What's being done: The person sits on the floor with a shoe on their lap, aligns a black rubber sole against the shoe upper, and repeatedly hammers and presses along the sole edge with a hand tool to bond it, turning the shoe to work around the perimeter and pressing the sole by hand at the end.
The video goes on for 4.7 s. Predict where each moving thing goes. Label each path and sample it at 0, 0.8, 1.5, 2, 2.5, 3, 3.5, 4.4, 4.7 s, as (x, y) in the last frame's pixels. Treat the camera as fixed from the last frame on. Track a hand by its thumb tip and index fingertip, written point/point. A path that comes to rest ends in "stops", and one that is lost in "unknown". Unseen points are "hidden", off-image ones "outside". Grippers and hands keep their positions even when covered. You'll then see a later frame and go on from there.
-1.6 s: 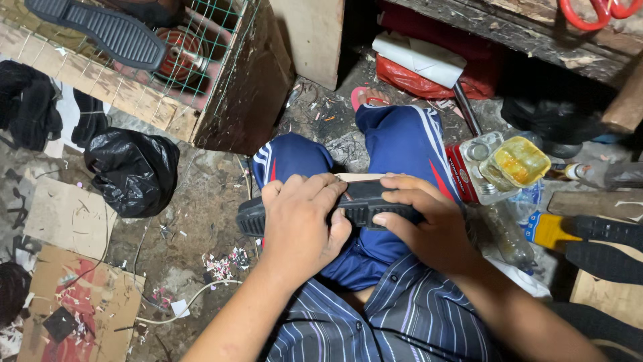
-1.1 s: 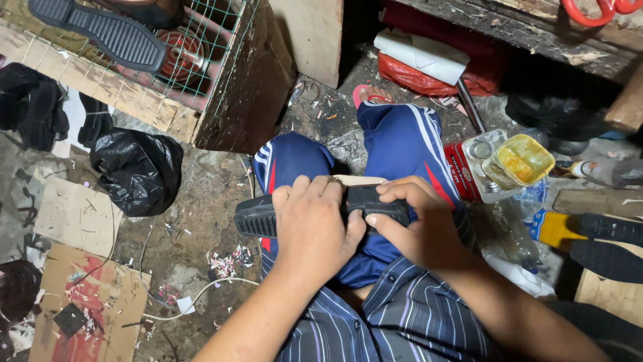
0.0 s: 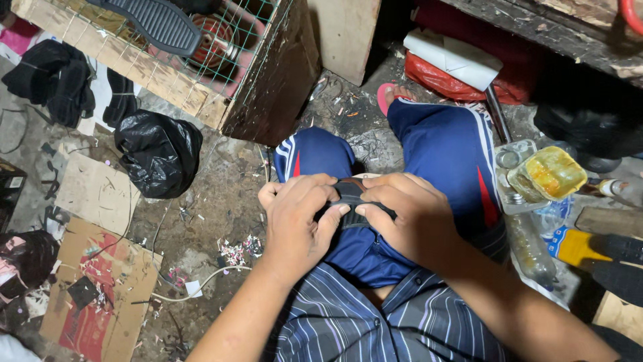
black shoe with brown strap and ribbed sole: (349, 199) (338, 203) (335, 212) (328, 216) (328, 215) (347, 217) (396, 198) (459, 156) (434, 177)
left hand: (345, 208)/(333, 201) (322, 216)/(313, 193) (323, 219)/(309, 212) (303, 227)/(279, 185) (328, 237)/(309, 202) (335, 237)/(316, 206) (409, 229)/(385, 164) (475, 198)/(454, 106) (454, 208)/(437, 140)
right hand: (364, 210)/(368, 197) (358, 216)/(360, 193) (344, 216)/(351, 185) (347, 218)/(345, 194) (349, 228)/(349, 212) (364, 226)/(377, 197) (418, 209)/(410, 170) (484, 174)/(493, 110) (469, 187)/(476, 139)

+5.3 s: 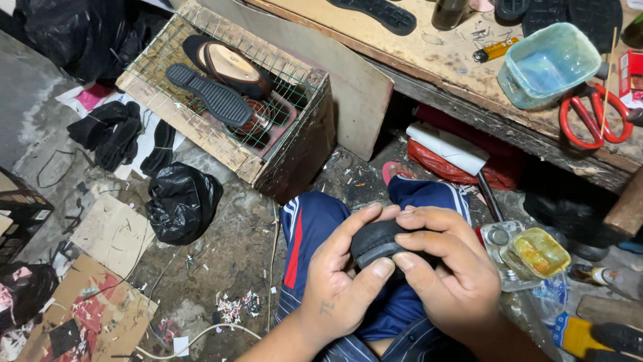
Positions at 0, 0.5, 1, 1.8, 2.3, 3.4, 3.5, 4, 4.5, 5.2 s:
black shoe with brown strap and ribbed sole: (382, 241) (375, 250) (360, 257) (364, 260) (366, 258) (370, 257) (368, 257) (368, 255) (359, 258) (362, 261)
left hand: (385, 266)/(377, 208) (374, 268)/(371, 229) (337, 274)/(338, 238) (333, 275)/(330, 248) (322, 272)/(322, 251) (342, 289)/(332, 262) (334, 282)/(329, 259) (330, 280)/(327, 250) (326, 275)/(319, 251) (335, 298)/(327, 271)
right hand: (400, 257)/(404, 237) (389, 267)/(395, 250) (348, 273)/(357, 256) (348, 273)/(354, 261) (349, 276)/(351, 257) (346, 282)/(357, 263) (347, 289)/(353, 262) (352, 280)/(360, 267) (359, 279)/(364, 255) (354, 298)/(356, 260)

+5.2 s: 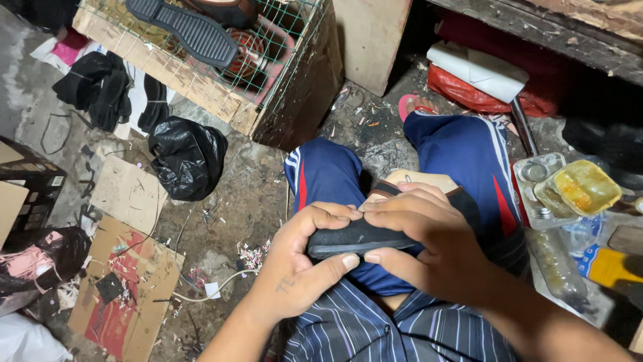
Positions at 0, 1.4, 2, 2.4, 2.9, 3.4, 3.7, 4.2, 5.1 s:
black shoe with brown strap and ribbed sole: (382, 219) (402, 185) (404, 190) (404, 190) (397, 197) (389, 184) (374, 185) (373, 183) (386, 160)
left hand: (353, 260)/(342, 232) (420, 216)/(417, 158) (427, 217)/(423, 172) (421, 218)/(420, 173) (425, 223)/(420, 173) (345, 219)/(325, 168) (350, 217)/(330, 171) (351, 214)/(332, 174) (332, 157)/(334, 154)
right hand: (374, 259)/(375, 219) (451, 199)/(458, 169) (452, 208)/(467, 177) (451, 212)/(472, 192) (442, 221)/(444, 179) (462, 181)/(460, 151) (400, 207)/(405, 161) (396, 201)/(402, 160) outside

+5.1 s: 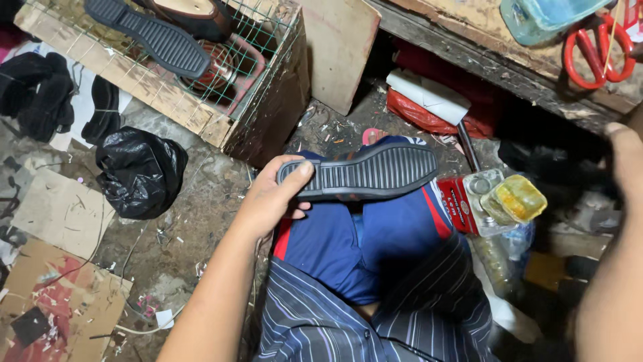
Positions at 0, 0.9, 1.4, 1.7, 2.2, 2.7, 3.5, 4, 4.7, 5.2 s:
black shoe with brown strap and ribbed sole: (357, 173) (359, 179) (362, 182) (360, 182) (363, 179) (361, 180) (376, 191) (348, 195) (327, 222) (331, 221)
hammer with wooden handle: (633, 119) (411, 214) (563, 227) (470, 207) (494, 247) (522, 198) (385, 211) (463, 213) (395, 209) (406, 209)
left hand: (306, 169)/(307, 167) (316, 186)/(310, 168) (316, 181)/(312, 168) (318, 178)/(313, 166) (314, 174)/(312, 167) (312, 174)/(311, 165) (299, 172)/(317, 162) (305, 176)/(314, 140) (300, 199)/(315, 168) (317, 194)/(321, 172)
right hand: (606, 104)/(594, 116) (423, 254)/(430, 227) (418, 256)/(420, 230) (453, 252)/(458, 238) (441, 259)/(439, 243) (484, 245)/(490, 247) (394, 248)/(398, 229) (445, 209)/(440, 217) (376, 216)/(381, 224) (380, 214)/(386, 213)

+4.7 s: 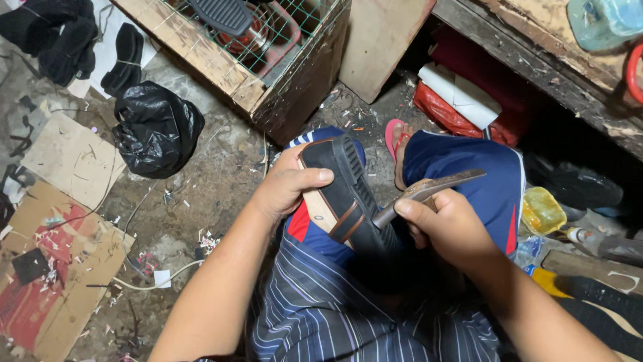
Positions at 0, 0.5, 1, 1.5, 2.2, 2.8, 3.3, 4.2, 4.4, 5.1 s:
black shoe with brown strap and ribbed sole: (349, 204) (353, 204) (353, 201) (352, 203) (365, 210) (356, 192) (359, 220) (327, 170) (331, 155) (333, 155)
hammer with wooden handle: (427, 199) (438, 201) (429, 192) (428, 170) (456, 171) (480, 197) (458, 220) (425, 226) (422, 236) (425, 193)
left hand: (327, 176)/(344, 148) (344, 175)/(349, 153) (345, 174)/(346, 155) (343, 160)/(353, 149) (357, 152)/(362, 158) (382, 230)/(356, 158) (372, 252)/(353, 208) (330, 202)/(321, 164) (340, 196)/(328, 155) (334, 189)/(309, 156)
right hand: (400, 205)/(402, 214) (404, 204)/(409, 204) (400, 192)/(403, 196) (383, 202)/(396, 196) (396, 174)/(423, 179) (441, 206)/(455, 211) (437, 221)/(443, 232) (393, 234)/(409, 241) (382, 228)/(405, 238) (389, 199)/(406, 205)

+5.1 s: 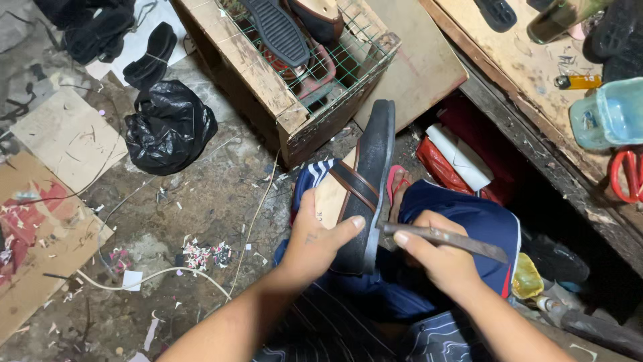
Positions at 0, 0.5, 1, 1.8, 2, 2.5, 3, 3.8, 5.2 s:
black shoe with brown strap and ribbed sole: (362, 189) (358, 186) (357, 180) (352, 245) (351, 240) (355, 245) (356, 246) (365, 251) (339, 243)
hammer with wooden handle: (437, 239) (417, 258) (414, 251) (440, 278) (429, 274) (409, 230) (421, 255) (443, 221) (462, 332)
left hand: (359, 221)/(337, 185) (353, 218)/(335, 188) (353, 212)/(332, 178) (321, 175)/(357, 188) (322, 173)/(356, 183) (338, 178)/(364, 186) (334, 171)/(350, 175) (360, 174)/(368, 185) (330, 166)/(350, 190)
right hand: (402, 239)/(417, 248) (386, 238)/(400, 239) (381, 232)/(396, 228) (409, 290)/(412, 283) (392, 280)/(404, 274) (380, 261)/(387, 251) (377, 254)/(389, 251) (411, 223)/(418, 225) (616, 341)/(560, 299)

